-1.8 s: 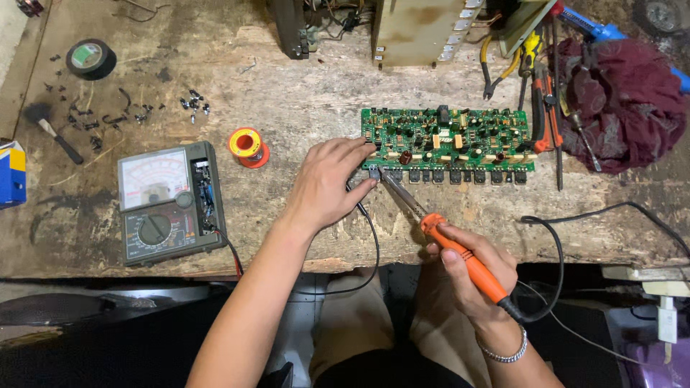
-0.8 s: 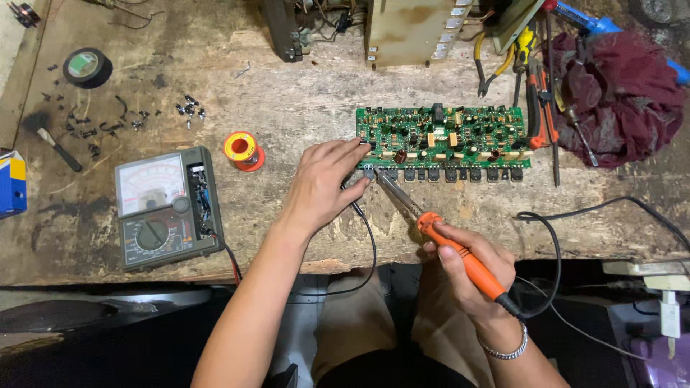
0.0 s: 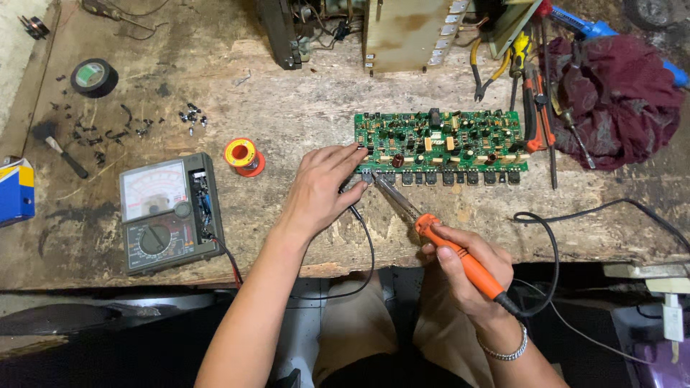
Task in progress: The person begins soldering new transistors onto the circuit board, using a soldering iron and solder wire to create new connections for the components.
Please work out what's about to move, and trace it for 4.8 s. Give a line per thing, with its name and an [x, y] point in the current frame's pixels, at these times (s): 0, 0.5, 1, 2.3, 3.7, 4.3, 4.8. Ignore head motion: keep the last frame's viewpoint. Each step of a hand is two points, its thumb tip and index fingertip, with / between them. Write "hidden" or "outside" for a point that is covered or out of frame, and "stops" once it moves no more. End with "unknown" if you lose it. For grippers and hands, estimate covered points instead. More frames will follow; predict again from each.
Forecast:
orange soldering iron: [441, 238] [440, 237] [480, 234] [440, 232] [487, 228] [502, 231] [441, 225]
yellow and orange solder spool: [244, 157] [244, 157] [244, 157] [244, 157] [244, 157] [326, 213] [415, 273]
left hand: [365, 186]/[366, 151] [365, 186]/[366, 150] [365, 185]/[366, 151] [365, 184]/[365, 152] [366, 185]/[366, 151] [264, 147]/[254, 138] [420, 250]/[415, 256]
right hand: [442, 247]/[438, 230] [441, 248]/[437, 230] [496, 256]/[491, 230] [454, 247]/[446, 230] [502, 254]/[498, 226] [518, 261]/[513, 227] [430, 245]/[436, 241]

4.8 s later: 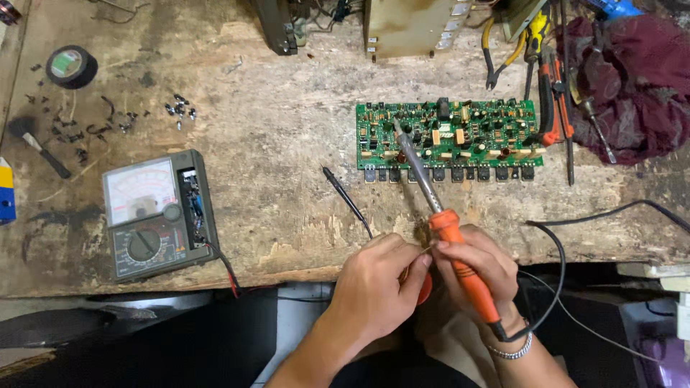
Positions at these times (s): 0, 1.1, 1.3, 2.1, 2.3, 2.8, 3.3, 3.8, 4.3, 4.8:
orange soldering iron: [448, 232] [440, 241] [438, 242] [437, 242] [438, 242] [437, 243] [439, 241] [440, 240] [443, 238] [454, 216]
yellow and orange solder spool: [420, 285] [334, 191] [336, 190] [343, 189] [345, 189] [346, 189] [346, 188] [352, 187] [357, 183] [354, 210]
left hand: [426, 260]/[421, 266] [345, 174]/[341, 176] [347, 174]/[343, 176] [351, 174]/[348, 176] [353, 174]/[348, 175] [355, 174]/[350, 174] [351, 180]/[348, 174] [356, 178]/[353, 174] [360, 176]/[359, 169] [362, 200]/[359, 187]
right hand: [437, 252]/[444, 249] [441, 255]/[444, 235] [438, 256]/[441, 238] [436, 260]/[440, 239] [436, 258]/[439, 237] [438, 257]/[440, 239] [439, 257]/[442, 239] [438, 253]/[439, 236] [442, 250]/[440, 235] [440, 250]/[447, 228]

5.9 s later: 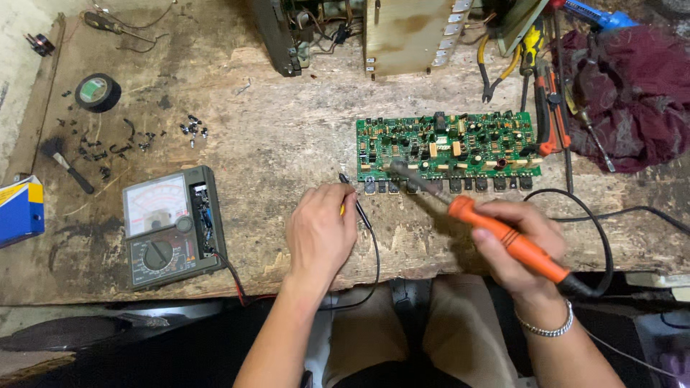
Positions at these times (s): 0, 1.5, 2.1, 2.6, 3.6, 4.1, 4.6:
orange soldering iron: [480, 221] [462, 229] [463, 229] [482, 232] [461, 225] [452, 231] [448, 232]
yellow and orange solder spool: [343, 209] hidden hidden [349, 207] [328, 215] stops
left hand: [353, 201]/[353, 199] [357, 195]/[354, 196] [360, 193]/[357, 194] [358, 195]/[357, 197] [339, 202]/[339, 203] stops
right hand: [479, 226]/[487, 204] [459, 232]/[459, 221] [462, 231]/[462, 218] [487, 245]/[490, 224] [454, 236]/[460, 220] [449, 236]/[452, 223] [447, 239]/[448, 227]

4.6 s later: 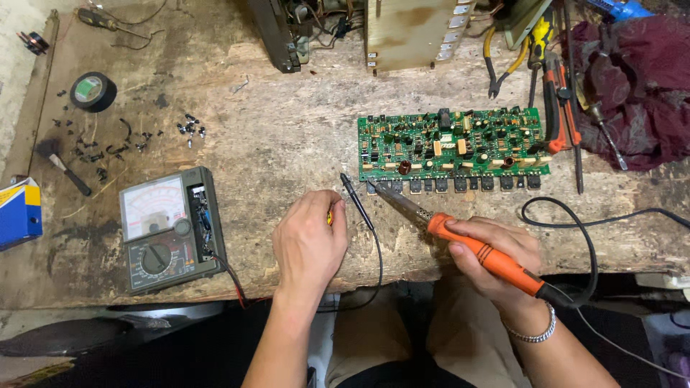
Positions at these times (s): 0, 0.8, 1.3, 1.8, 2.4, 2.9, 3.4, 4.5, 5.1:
orange soldering iron: [454, 234] [455, 237] [454, 238] [455, 238] [454, 238] [456, 237] [455, 235] outside outside
yellow and orange solder spool: [329, 217] [329, 216] [332, 212] [336, 210] [337, 210] [341, 206] [345, 203] [283, 120] [276, 116]
left hand: [339, 205]/[338, 206] [340, 204]/[339, 206] [342, 203]/[341, 205] [346, 201]/[344, 203] [347, 200]/[344, 203] [352, 199]/[349, 202] [353, 197]/[350, 199] [309, 100]/[276, 78] [284, 108]/[267, 77]
right hand: [452, 241]/[453, 229] [450, 244]/[451, 229] [445, 244]/[446, 230] [444, 247]/[445, 233] [446, 245]/[444, 231] [445, 242]/[443, 228] [446, 244]/[445, 229] outside [631, 82]/[595, 101]

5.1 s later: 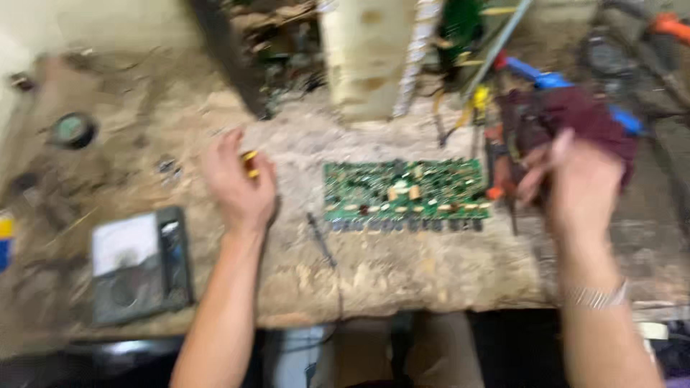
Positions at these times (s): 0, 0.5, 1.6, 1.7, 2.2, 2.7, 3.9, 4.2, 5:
green circuit board: [404, 194] [404, 194] [395, 188] [394, 191] [392, 187] stops
black multimeter probe: [321, 239] [313, 248] [451, 184] [449, 183] [380, 221] [365, 237] [362, 236] stops
left hand: [256, 160]/[242, 134] [209, 358]/[175, 350] [347, 187]/[335, 167] [350, 189]/[334, 169] [346, 188]/[340, 167] [351, 188]/[341, 169] stops
right hand: [543, 148]/[519, 161] [317, 280]/[314, 274] [430, 226]/[440, 195] [427, 220]/[439, 191] [367, 220]/[372, 204] [345, 233]/[350, 228] stops

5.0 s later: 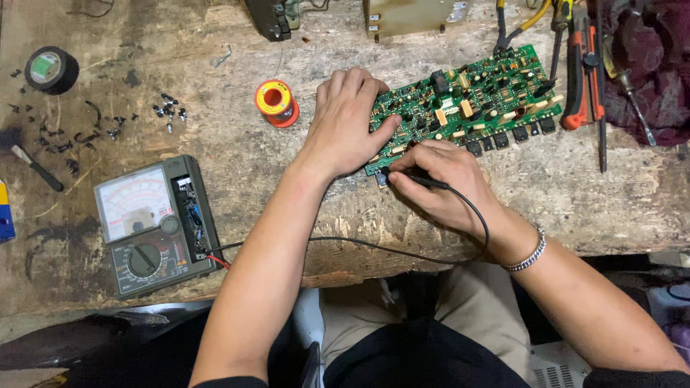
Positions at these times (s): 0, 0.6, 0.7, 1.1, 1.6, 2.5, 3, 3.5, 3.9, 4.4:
green circuit board: [455, 113] [455, 115] [454, 113] [455, 112] [453, 117] [451, 130] [432, 107] [441, 110] stops
black multimeter probe: [418, 179] [418, 181] [418, 182] [416, 183] [448, 191] stops
orange and black utility knife: [582, 73] [582, 73] [582, 73] [582, 73] [591, 62] [596, 65] [674, 45] [585, 113] [525, 180] [464, 215]
left hand: [399, 118]/[383, 95] [398, 118]/[383, 95] [398, 118]/[383, 94] [396, 123]/[384, 96] [396, 127]/[383, 101] [413, 146]/[375, 122] [397, 127]/[351, 106] [415, 136]/[365, 116] [408, 136]/[365, 119] [410, 133]/[368, 121]
right hand: [391, 175]/[397, 172] [391, 178]/[399, 175] [390, 178]/[401, 177] [393, 180]/[397, 175] [577, 94]/[589, 74] [589, 88]/[631, 84] [641, 94]/outside [574, 136]/[601, 110] [509, 197]/[524, 162] [461, 238]/[461, 201]

